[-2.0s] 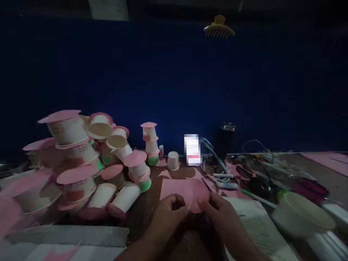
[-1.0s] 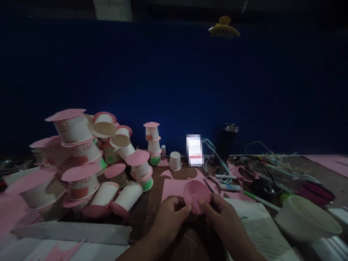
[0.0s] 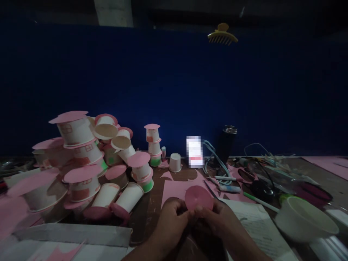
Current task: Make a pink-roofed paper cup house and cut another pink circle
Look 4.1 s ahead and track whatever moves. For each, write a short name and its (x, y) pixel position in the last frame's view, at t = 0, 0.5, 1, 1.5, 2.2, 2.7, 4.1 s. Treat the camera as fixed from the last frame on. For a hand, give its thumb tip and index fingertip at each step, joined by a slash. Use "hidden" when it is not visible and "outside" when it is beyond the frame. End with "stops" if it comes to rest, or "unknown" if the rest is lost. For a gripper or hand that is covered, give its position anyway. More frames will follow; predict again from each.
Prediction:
right hand: (196, 206)/(195, 207) (199, 201)/(198, 206) (199, 203)/(198, 207) (197, 205)/(197, 209) (194, 207)/(194, 213) (196, 206)/(196, 215) (198, 204)/(196, 205)

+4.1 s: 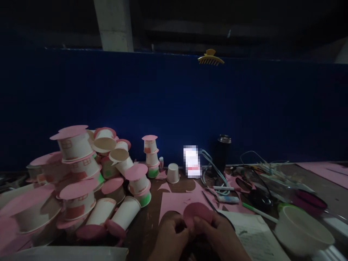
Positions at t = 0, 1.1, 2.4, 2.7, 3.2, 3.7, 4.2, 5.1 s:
pink paper cone roof: (198, 215) (195, 210) (196, 235) (198, 238) (193, 221) (164, 199) (168, 201) (167, 204)
right hand: (195, 217)/(194, 219) (195, 216)/(197, 222) (208, 232)/(204, 226) (210, 241)/(208, 237) (204, 221)/(201, 206) (231, 191)/(230, 186) (233, 195)/(226, 190) (226, 193)/(227, 187)

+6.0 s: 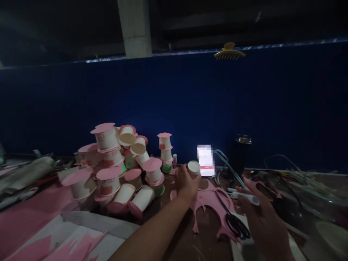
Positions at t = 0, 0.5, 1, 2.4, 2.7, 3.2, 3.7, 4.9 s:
small white paper cup: (193, 171) (200, 213) (203, 223) (201, 221) stops
white and blue glue tube: (245, 197) (242, 198) (233, 201) (224, 208) (222, 208) (217, 212) stops
left hand: (198, 175)/(189, 166) (206, 223)/(195, 201) (213, 241)/(201, 210) (207, 242)/(200, 218) (204, 243)/(201, 219) (205, 240)/(202, 217) (204, 240)/(204, 219) (208, 239)/(203, 219)
right hand: (241, 196)/(245, 181) (235, 197)/(237, 194) (232, 202)/(231, 203) (224, 212)/(222, 202) (224, 212)/(224, 187) (221, 215)/(218, 190) (219, 219)/(217, 211) (216, 218)/(216, 210)

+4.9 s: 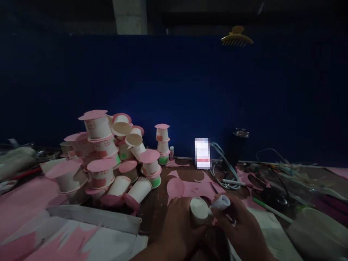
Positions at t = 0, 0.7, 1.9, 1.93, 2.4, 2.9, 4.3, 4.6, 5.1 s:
white and blue glue tube: (219, 205) (216, 206) (222, 203) (222, 203) (225, 204) (227, 200) (221, 206) (224, 205) (225, 207)
right hand: (215, 208)/(215, 200) (211, 210)/(213, 202) (215, 196)/(214, 194) (216, 196)/(214, 190) (219, 198)/(214, 187) (226, 197)/(220, 192) (212, 206)/(217, 209) (213, 208)/(221, 213) (215, 203)/(220, 209)

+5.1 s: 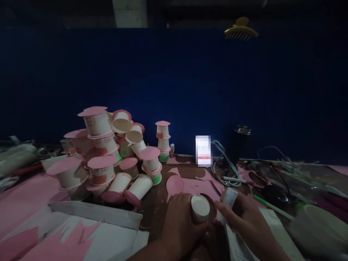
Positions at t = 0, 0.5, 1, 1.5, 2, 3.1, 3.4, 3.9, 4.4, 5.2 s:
white and blue glue tube: (226, 204) (226, 201) (220, 205) (219, 202) (220, 205) (225, 204) (222, 204) (221, 207) (227, 213) (221, 204)
left hand: (208, 224)/(196, 205) (213, 225)/(205, 202) (207, 222)/(201, 207) (205, 224)/(200, 207) (206, 221)/(198, 207) (204, 221)/(199, 206) (204, 222)/(199, 200) (207, 223)/(201, 206) stops
right hand: (216, 199)/(221, 206) (219, 195)/(216, 192) (213, 203)/(215, 206) (211, 205)/(215, 204) (215, 209)/(212, 198) (218, 204)/(219, 203) (215, 206)/(216, 203) (213, 208)/(216, 211) (216, 207)/(222, 215) (213, 204)/(214, 204)

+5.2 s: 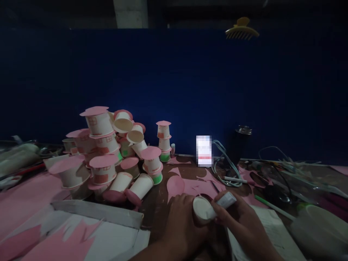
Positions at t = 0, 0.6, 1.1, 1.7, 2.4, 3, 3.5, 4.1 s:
white and blue glue tube: (222, 204) (222, 208) (223, 206) (219, 203) (216, 206) (220, 197) (224, 195) (221, 202)
left hand: (208, 225)/(202, 207) (207, 222)/(199, 206) (208, 225)/(200, 195) (210, 226)/(204, 207) (210, 221)/(203, 208) (207, 223)/(200, 206) (207, 222)/(195, 187) (205, 223)/(198, 194)
right hand: (214, 203)/(215, 203) (212, 203)/(218, 209) (215, 202)/(216, 202) (210, 202)/(216, 205) (211, 207)/(209, 198) (214, 198)/(212, 194) (218, 193)/(216, 187) (213, 198)/(214, 199)

